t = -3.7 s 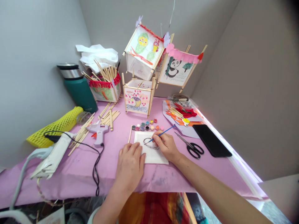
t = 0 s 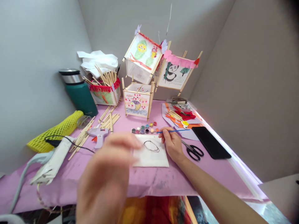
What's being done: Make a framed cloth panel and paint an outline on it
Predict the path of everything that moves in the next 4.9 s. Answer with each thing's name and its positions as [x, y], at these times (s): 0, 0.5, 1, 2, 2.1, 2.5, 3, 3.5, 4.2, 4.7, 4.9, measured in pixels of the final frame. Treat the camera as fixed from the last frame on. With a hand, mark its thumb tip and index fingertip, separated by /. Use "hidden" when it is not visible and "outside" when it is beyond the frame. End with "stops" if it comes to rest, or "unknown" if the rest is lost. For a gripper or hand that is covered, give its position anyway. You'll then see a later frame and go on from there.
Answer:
stick-framed lantern with moon and tree drawings: [138, 101] [138, 101] [143, 103] [143, 105] [143, 105] [142, 104] [136, 102] [135, 102] [140, 103] stops
left hand: [128, 141]/[136, 133] [128, 98]/[123, 91] [130, 93]/[129, 91] [142, 95]/[144, 95] [141, 95]/[143, 94] [132, 94]/[133, 93] [121, 92]/[122, 88] [126, 93]/[123, 87] [142, 99]/[142, 96] [132, 96]/[133, 91] [128, 95]/[128, 89]

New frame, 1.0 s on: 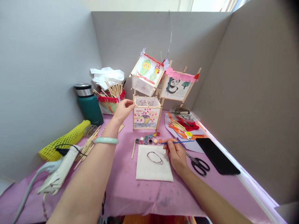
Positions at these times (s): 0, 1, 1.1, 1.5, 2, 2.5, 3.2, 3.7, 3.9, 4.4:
stick-framed lantern with moon and tree drawings: [147, 114] [148, 116] [148, 116] [146, 115] [140, 113] [140, 113] [144, 114] stops
left hand: [135, 105]/[134, 103] [146, 108]/[148, 107] [146, 108]/[148, 106] [137, 107]/[138, 105] [127, 104]/[128, 100] [132, 106]/[130, 100] [146, 110]/[146, 108] [137, 107]/[138, 102] [133, 107]/[134, 101] [140, 124]/[139, 120]

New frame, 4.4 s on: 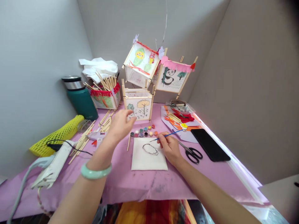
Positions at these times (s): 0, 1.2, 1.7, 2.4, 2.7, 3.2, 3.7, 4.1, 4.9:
blue paintbrush: [166, 135] [163, 138] [163, 144] [158, 143] [159, 142] [160, 142] [163, 143] [161, 143] [159, 144]
left hand: [135, 117]/[133, 113] [150, 168]/[146, 155] [150, 167]/[146, 155] [151, 167]/[146, 155] [150, 167]/[146, 155] [151, 167]/[146, 155] [151, 167]/[146, 155] [151, 168]/[146, 156] [151, 168]/[146, 160]
right hand: [160, 135]/[157, 140] [158, 138]/[156, 142] [156, 142]/[154, 142] [156, 141]/[153, 141] [157, 140]/[156, 144] [157, 140]/[156, 144] [158, 140]/[156, 144] [157, 140]/[155, 145] [158, 142]/[158, 148]

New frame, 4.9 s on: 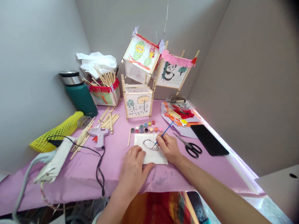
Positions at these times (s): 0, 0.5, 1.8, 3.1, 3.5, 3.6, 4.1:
left hand: [151, 162]/[147, 155] [150, 161]/[146, 151] [148, 158]/[146, 151] [131, 141]/[133, 160] [110, 90]/[111, 99] [115, 92]/[114, 94] [96, 81]/[96, 83]
right hand: [158, 137]/[158, 143] [158, 137]/[158, 143] [162, 136]/[155, 130] [168, 135]/[162, 134] [162, 132]/[156, 130] [160, 125]/[155, 123] [159, 116]/[156, 112]

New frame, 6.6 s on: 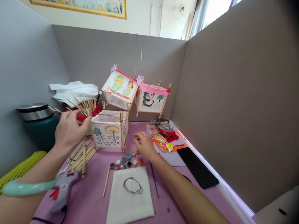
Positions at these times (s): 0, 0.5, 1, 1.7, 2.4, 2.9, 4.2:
left hand: [90, 117]/[83, 111] [133, 186]/[143, 179] [121, 181]/[128, 175] [76, 127]/[80, 126] [84, 120]/[82, 117] [88, 119]/[85, 118] [89, 110]/[86, 109]
right hand: [136, 140]/[134, 136] [161, 133]/[164, 134] [169, 124]/[170, 125] [147, 131]/[149, 133] [117, 150]/[112, 149] [116, 151]/[116, 152] [78, 147]/[79, 143]

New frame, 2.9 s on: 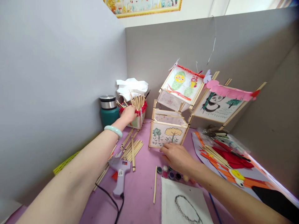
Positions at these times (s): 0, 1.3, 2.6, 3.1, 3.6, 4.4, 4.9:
red-fringed lantern box with carrot drawing: [135, 118] [135, 112] [132, 109] stops
bunch of loose wooden sticks: [137, 103] [137, 103] [135, 124] stops
left hand: [138, 113]/[135, 111] [140, 105]/[137, 104] [139, 102]/[137, 100] [142, 102]/[136, 99] stops
right hand: [164, 155]/[163, 155] [127, 137]/[127, 133] [125, 131]/[128, 129] [132, 128]/[137, 126] [129, 129]/[131, 124] [130, 130]/[128, 125] [130, 131]/[129, 129]

